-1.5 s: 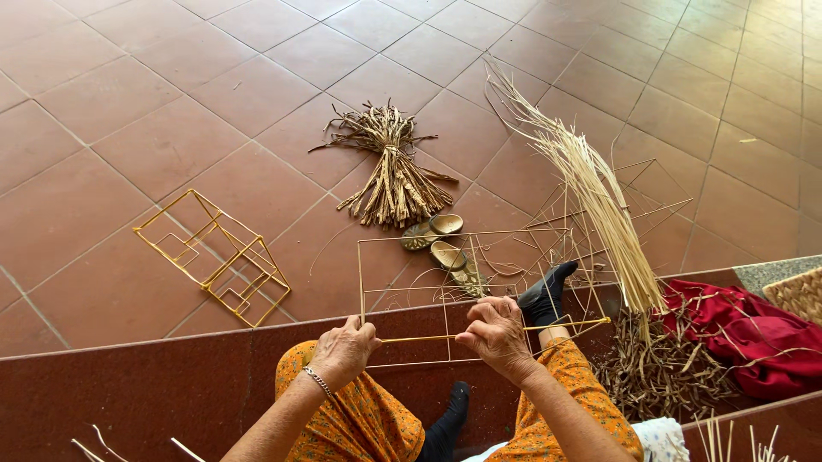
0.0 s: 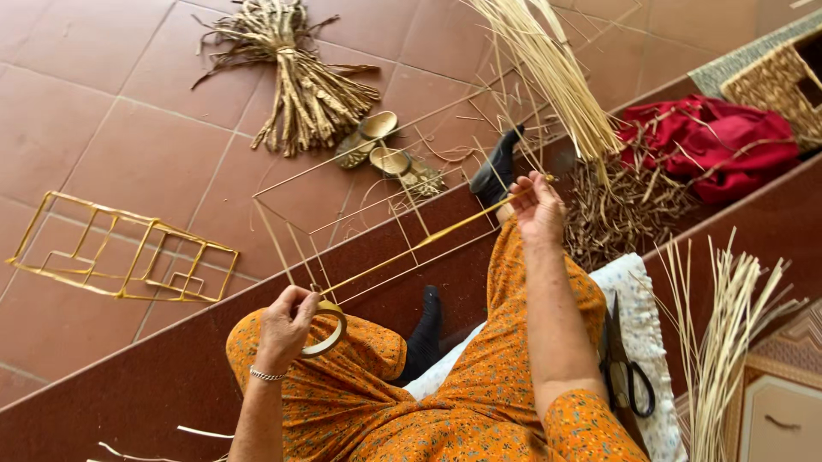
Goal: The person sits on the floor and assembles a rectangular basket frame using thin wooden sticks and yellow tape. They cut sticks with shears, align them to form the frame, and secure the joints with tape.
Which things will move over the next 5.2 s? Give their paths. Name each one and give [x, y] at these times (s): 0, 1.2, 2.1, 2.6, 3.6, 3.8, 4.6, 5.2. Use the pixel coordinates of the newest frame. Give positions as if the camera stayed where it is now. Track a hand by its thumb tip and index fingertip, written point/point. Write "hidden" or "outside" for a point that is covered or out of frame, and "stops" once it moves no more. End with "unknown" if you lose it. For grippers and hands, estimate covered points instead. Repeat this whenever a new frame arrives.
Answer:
large rectangular thin-rod basket frame: [401, 205] [407, 191] [399, 188] [411, 184] [365, 170] [385, 161] [416, 165] [410, 165]
roll of yellow tape: [321, 330] [329, 321] [324, 320] [326, 298] [479, 210] [483, 225] [521, 242] [330, 223]
left hand: [314, 297]/[313, 304] [317, 286]/[321, 293] [317, 288]/[319, 294] [322, 270]/[322, 271] [457, 214]/[481, 165] [461, 229]/[453, 214] [510, 245]/[502, 233] [302, 203]/[306, 215]
right hand: [541, 174]/[534, 174] [545, 158]/[540, 165] [420, 240]/[423, 239] [366, 275]/[353, 251] [508, 188]/[498, 191] [513, 200]/[500, 207] [542, 224]/[529, 245] [544, 223]/[528, 246]

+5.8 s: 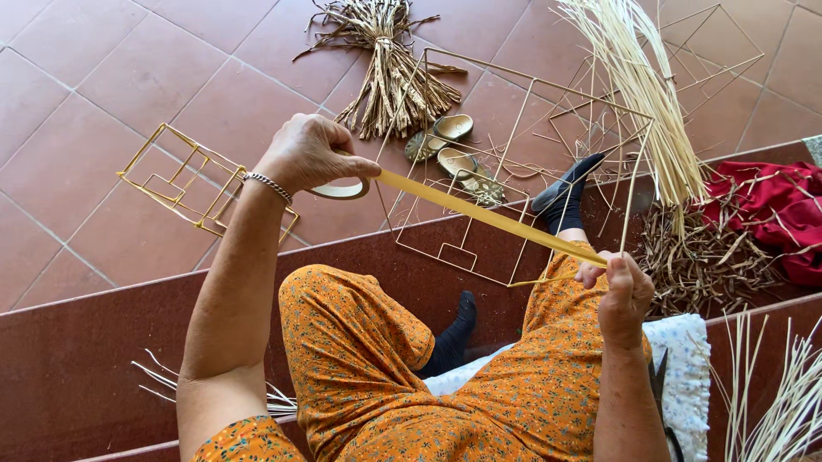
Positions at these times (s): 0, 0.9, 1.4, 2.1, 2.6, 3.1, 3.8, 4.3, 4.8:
large rectangular thin-rod basket frame: [514, 173] [470, 159] [476, 157] [470, 156] [473, 152] [484, 154] stops
roll of yellow tape: [339, 184] hidden hidden hidden [408, 260] [403, 260] [394, 258] [402, 256] [408, 264]
left hand: [374, 171]/[350, 166] [389, 225]/[378, 230] [402, 237]/[404, 229] [421, 248]/[416, 244] [425, 247]/[416, 239] [417, 237]/[409, 236] [403, 231]/[400, 229] [414, 229]/[408, 228] [417, 240]/[412, 238]
right hand: [623, 258]/[594, 278] [627, 178]/[618, 183] [562, 181]/[562, 185] [611, 151]/[602, 149] [585, 166]/[587, 160] [495, 202]/[506, 201] [539, 190]/[553, 196] [511, 208]/[512, 216] [517, 199]/[509, 193]

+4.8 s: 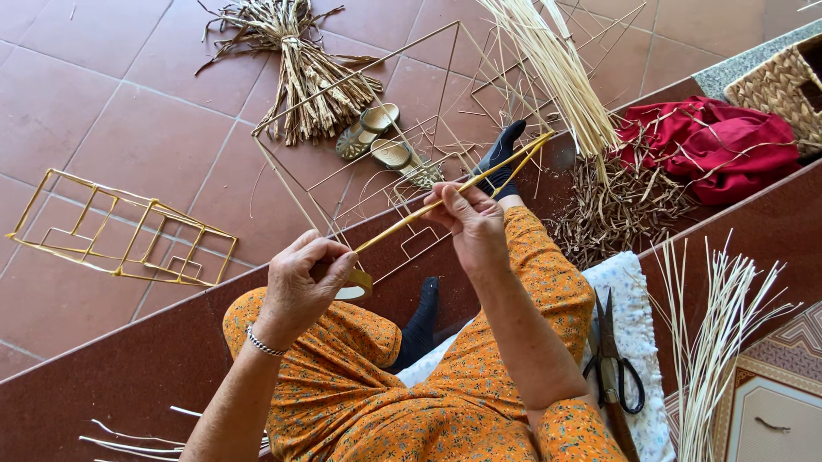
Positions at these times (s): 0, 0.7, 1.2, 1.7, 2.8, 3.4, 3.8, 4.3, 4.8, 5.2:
large rectangular thin-rod basket frame: [401, 157] [404, 159] [413, 165] [419, 162] [418, 155] [412, 157] [414, 159] [412, 156] [421, 144] [434, 126]
roll of yellow tape: [348, 282] [355, 282] [363, 279] [363, 284] [367, 281] [366, 273] [341, 271] [319, 271] [336, 262] [354, 186]
left hand: [353, 256]/[347, 255] [357, 254]/[351, 255] [369, 253]/[364, 257] [371, 252]/[364, 254] [370, 252]/[365, 250] [364, 248]/[360, 249] [342, 262]/[332, 241] [332, 260]/[328, 256] [352, 256]/[352, 266] [325, 233]/[336, 228]
right hand: [446, 192]/[438, 187] [467, 183]/[453, 188] [415, 220]/[401, 215] [412, 226]/[399, 224] [383, 234]/[380, 247] [372, 246]/[374, 242] [357, 261]/[366, 248] [355, 244]/[356, 240] [354, 236]/[359, 234] [411, 113]/[396, 120]

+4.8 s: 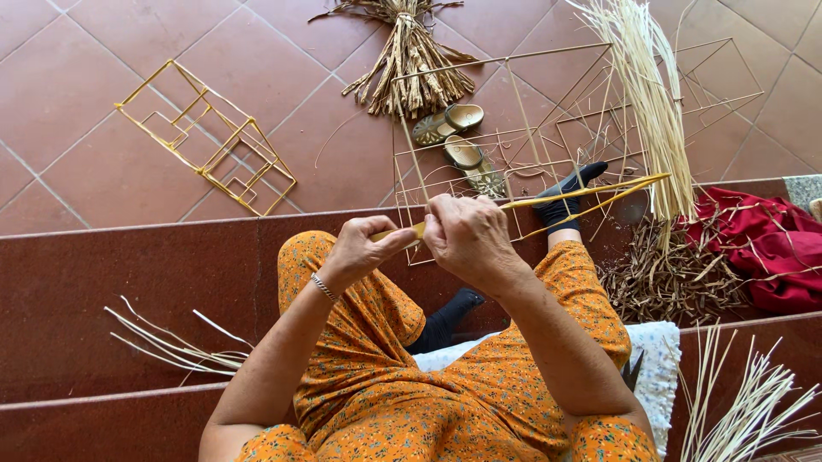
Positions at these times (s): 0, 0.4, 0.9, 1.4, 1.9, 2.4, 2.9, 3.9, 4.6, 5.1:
large rectangular thin-rod basket frame: [527, 154] [544, 141] [447, 162] [454, 171] [467, 187] [474, 187] [474, 183] [476, 173] stops
roll of yellow tape: [389, 237] [451, 171] [541, 214] [478, 228] [378, 226] [343, 223] [303, 220] hidden hidden hidden
left hand: [407, 236]/[401, 245] [410, 205]/[419, 204] [523, 201]/[526, 212] [478, 212]/[471, 223] [364, 210]/[363, 220] [343, 209]/[339, 217] [341, 216]/[303, 213] [378, 244]/[369, 246] stops
right hand: [429, 217]/[433, 217] [527, 123]/[510, 124] [584, 213]/[582, 216] [576, 235]/[575, 237] [592, 238]/[592, 238] [591, 237]/[592, 236] [586, 235]/[587, 236] [584, 189]/[592, 197] [504, 208]/[500, 200] [493, 210]/[487, 216]

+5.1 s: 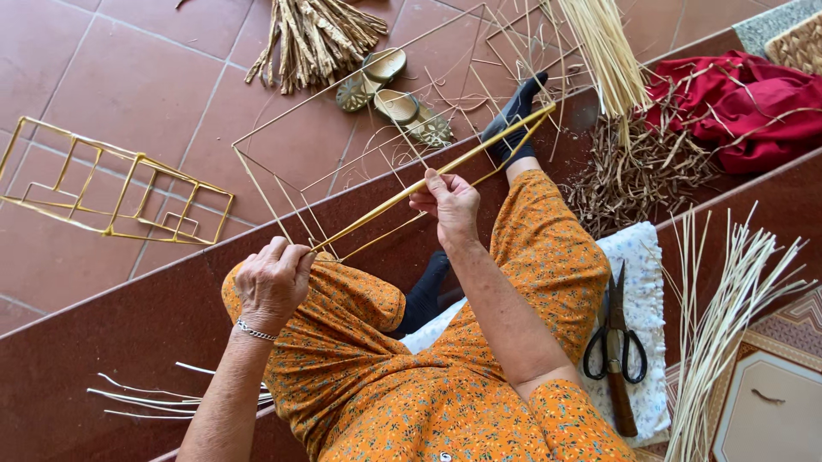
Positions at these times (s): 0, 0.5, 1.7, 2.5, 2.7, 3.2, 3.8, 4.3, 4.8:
large rectangular thin-rod basket frame: [396, 135] [379, 135] [381, 138] [380, 139] [381, 140] [378, 133] [381, 134] [382, 136] [385, 140]
left hand: [313, 252]/[305, 256] [324, 259]/[314, 265] [332, 267]/[322, 266] [326, 273]/[322, 272] [326, 276]/[316, 274] [323, 273]/[315, 273] [324, 277]/[314, 280] stops
right hand: [432, 171]/[430, 179] [415, 168]/[414, 161] [344, 241]/[332, 237] [423, 166]/[404, 168] [388, 196]/[370, 196] [452, 155]/[439, 148] [457, 152]/[447, 149] [524, 90]/[517, 86] [527, 93]/[518, 98]

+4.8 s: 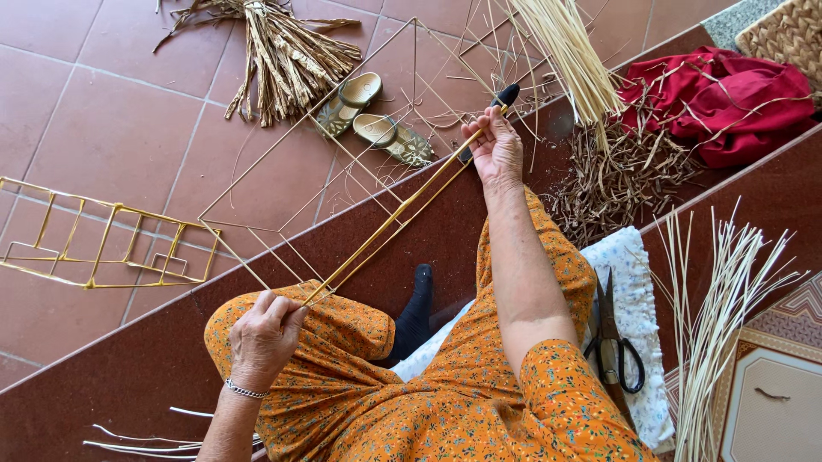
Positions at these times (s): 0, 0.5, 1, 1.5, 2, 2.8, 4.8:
large rectangular thin-rod basket frame: [360, 164] [357, 161] [362, 158] [345, 171] [375, 139] [377, 140] [313, 202]
roll of yellow tape: hidden hidden hidden hidden [294, 298] [294, 301] [381, 218]
left hand: [306, 309]/[295, 312] [305, 306]/[295, 309] [309, 298]/[299, 302] [305, 290]/[295, 297] [352, 272]/[346, 273] [354, 271]/[345, 274] [337, 231]/[360, 211]
right hand: [499, 106]/[491, 110] [469, 146]/[463, 140] [406, 197]/[394, 192] [387, 167]/[382, 164] [421, 163]/[411, 158] [359, 257]/[359, 257] [492, 97]/[493, 113]

